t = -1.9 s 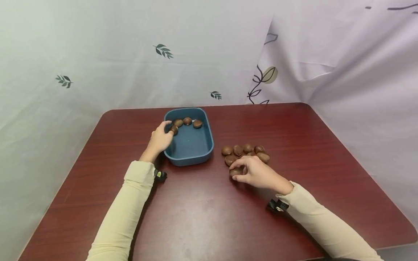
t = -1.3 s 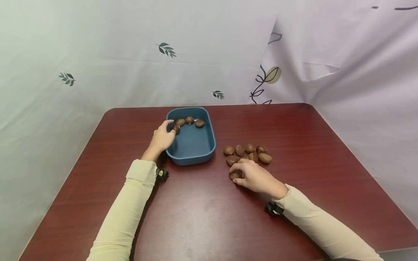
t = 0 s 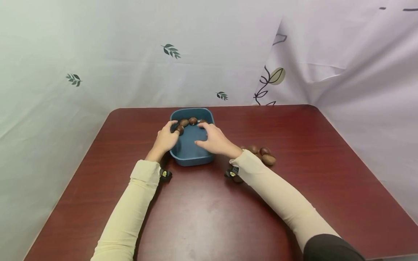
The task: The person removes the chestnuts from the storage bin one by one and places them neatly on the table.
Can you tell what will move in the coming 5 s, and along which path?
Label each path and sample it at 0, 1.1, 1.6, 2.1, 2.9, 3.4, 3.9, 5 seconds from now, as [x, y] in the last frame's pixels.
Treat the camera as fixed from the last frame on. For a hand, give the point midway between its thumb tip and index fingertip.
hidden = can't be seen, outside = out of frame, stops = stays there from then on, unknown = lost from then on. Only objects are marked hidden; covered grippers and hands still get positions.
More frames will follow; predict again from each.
right hand: [192, 133] [190, 127] [190, 127] [188, 132] [187, 129] [182, 120] [184, 126] [189, 138]

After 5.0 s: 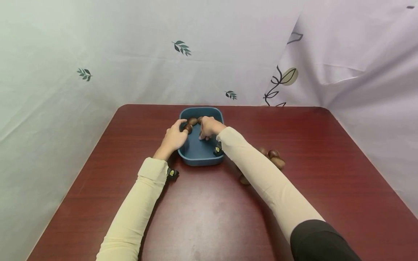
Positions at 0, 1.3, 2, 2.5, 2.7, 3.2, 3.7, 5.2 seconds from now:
brown chestnut: hidden [208, 133] [237, 153] [250, 163] [253, 167] [253, 174] [255, 175] [256, 180]
right hand: [197, 137] [201, 137] [230, 157] [246, 167] [248, 171] [250, 176] stops

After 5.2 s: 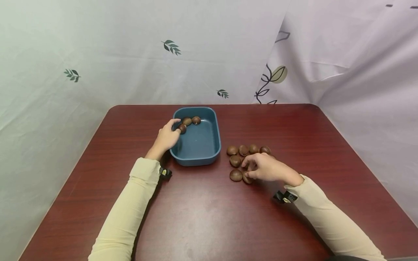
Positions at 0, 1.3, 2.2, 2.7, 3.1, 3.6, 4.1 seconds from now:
right hand: [243, 173] [198, 125] [182, 102] [182, 112] [180, 120] [177, 137] [179, 138]

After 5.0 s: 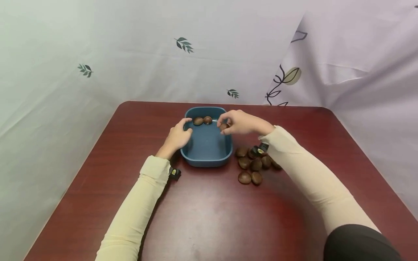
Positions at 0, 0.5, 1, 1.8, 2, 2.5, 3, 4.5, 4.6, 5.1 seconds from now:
brown chestnut: [225, 128] [256, 146] [274, 174] [270, 177] stops
right hand: [217, 131] [251, 149] [268, 176] [266, 180] [265, 180] [253, 162] [210, 130] [194, 132] stops

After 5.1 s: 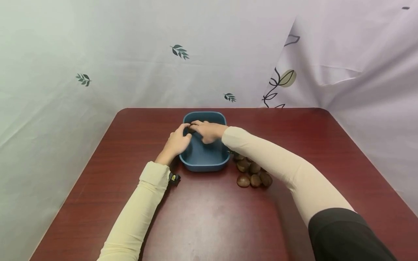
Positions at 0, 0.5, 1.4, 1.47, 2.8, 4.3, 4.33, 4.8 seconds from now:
brown chestnut: [192, 128] [198, 142] [216, 146] [218, 147] [286, 176] [280, 181] stops
right hand: [191, 133] [193, 145] [211, 151] [213, 151] [283, 182] [276, 186] stops

